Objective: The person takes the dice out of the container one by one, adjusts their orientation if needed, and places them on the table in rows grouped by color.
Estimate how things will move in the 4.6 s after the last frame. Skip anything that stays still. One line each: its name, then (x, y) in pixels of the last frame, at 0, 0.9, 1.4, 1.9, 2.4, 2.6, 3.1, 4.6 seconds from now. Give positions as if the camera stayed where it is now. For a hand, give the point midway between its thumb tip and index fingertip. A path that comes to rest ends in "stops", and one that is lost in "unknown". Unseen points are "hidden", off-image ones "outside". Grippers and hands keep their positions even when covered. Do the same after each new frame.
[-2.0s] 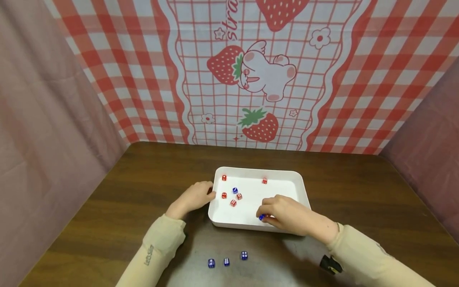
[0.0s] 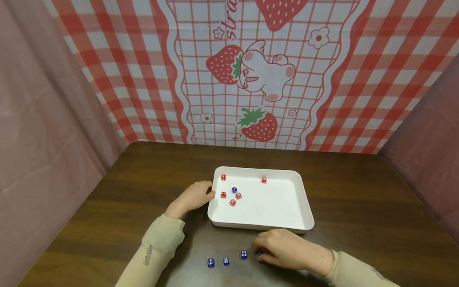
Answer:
blue die: (234, 190) (234, 190) (234, 190) (234, 190) (234, 190) (234, 190) (234, 190) (248, 185)
right hand: (260, 254) (259, 217) (253, 202) (249, 189) (244, 183) (241, 184) (238, 190) (252, 187)

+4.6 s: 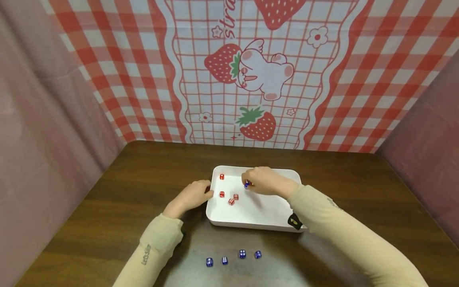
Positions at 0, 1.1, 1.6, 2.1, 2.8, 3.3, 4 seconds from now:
blue die: (247, 185) (266, 200) (269, 216) (271, 238) (271, 251) stops
right hand: (250, 186) (269, 200) (272, 217) (274, 238) (274, 251) (274, 251) (257, 224)

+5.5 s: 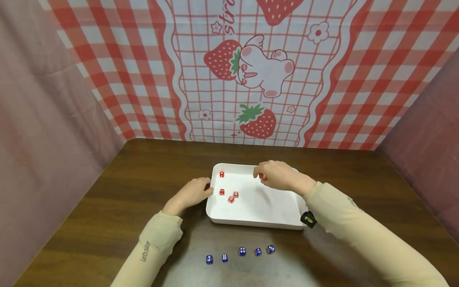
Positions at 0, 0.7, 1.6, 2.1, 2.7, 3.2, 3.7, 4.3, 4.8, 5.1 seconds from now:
red die: (263, 177) (262, 176) (264, 180) (263, 178) (263, 181) (262, 187) (253, 199) (248, 209) (241, 226) (238, 237)
right hand: (262, 179) (264, 175) (268, 180) (268, 180) (266, 184) (265, 189) (258, 198) (253, 208) (245, 224) (242, 235)

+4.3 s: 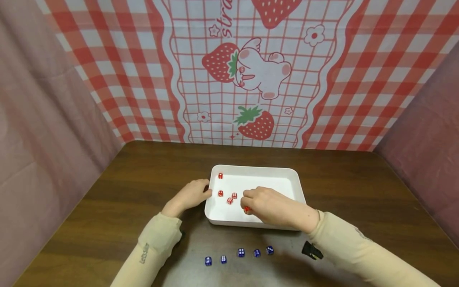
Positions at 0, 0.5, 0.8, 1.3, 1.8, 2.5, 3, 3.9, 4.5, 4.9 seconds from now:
red die: (247, 210) (240, 227) (236, 238) (230, 257) (226, 274) (219, 283) stops
right hand: (251, 209) (244, 225) (240, 237) (234, 255) (230, 272) (222, 281) (223, 278) (234, 211) (234, 203) (234, 204)

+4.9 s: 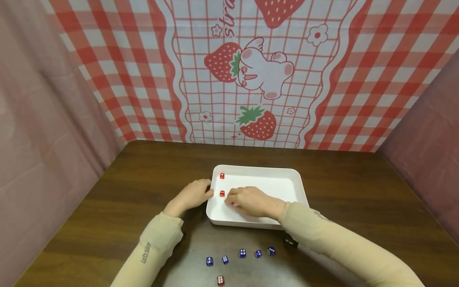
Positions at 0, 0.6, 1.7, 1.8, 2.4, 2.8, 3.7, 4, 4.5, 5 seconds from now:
red die: (232, 203) (234, 204) (237, 208) (237, 210) (234, 230) (235, 244) (232, 267) (232, 271) stops
right hand: (236, 204) (239, 203) (240, 208) (240, 210) (238, 230) (237, 243) (236, 267) (237, 271) (236, 273) (233, 248)

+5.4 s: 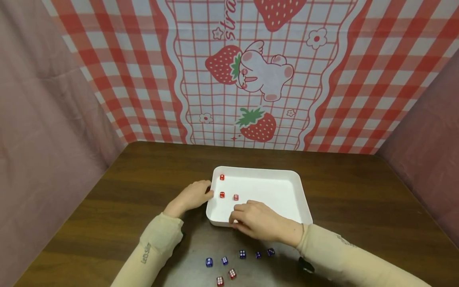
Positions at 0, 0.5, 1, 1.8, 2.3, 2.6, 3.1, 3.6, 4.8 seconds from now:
red die: (236, 197) hidden hidden (236, 198) (238, 199) (238, 200) (241, 199) (244, 201) (246, 216)
right hand: (236, 224) (239, 208) (238, 202) (239, 200) (242, 199) (243, 199) (246, 199) (248, 201) (250, 216)

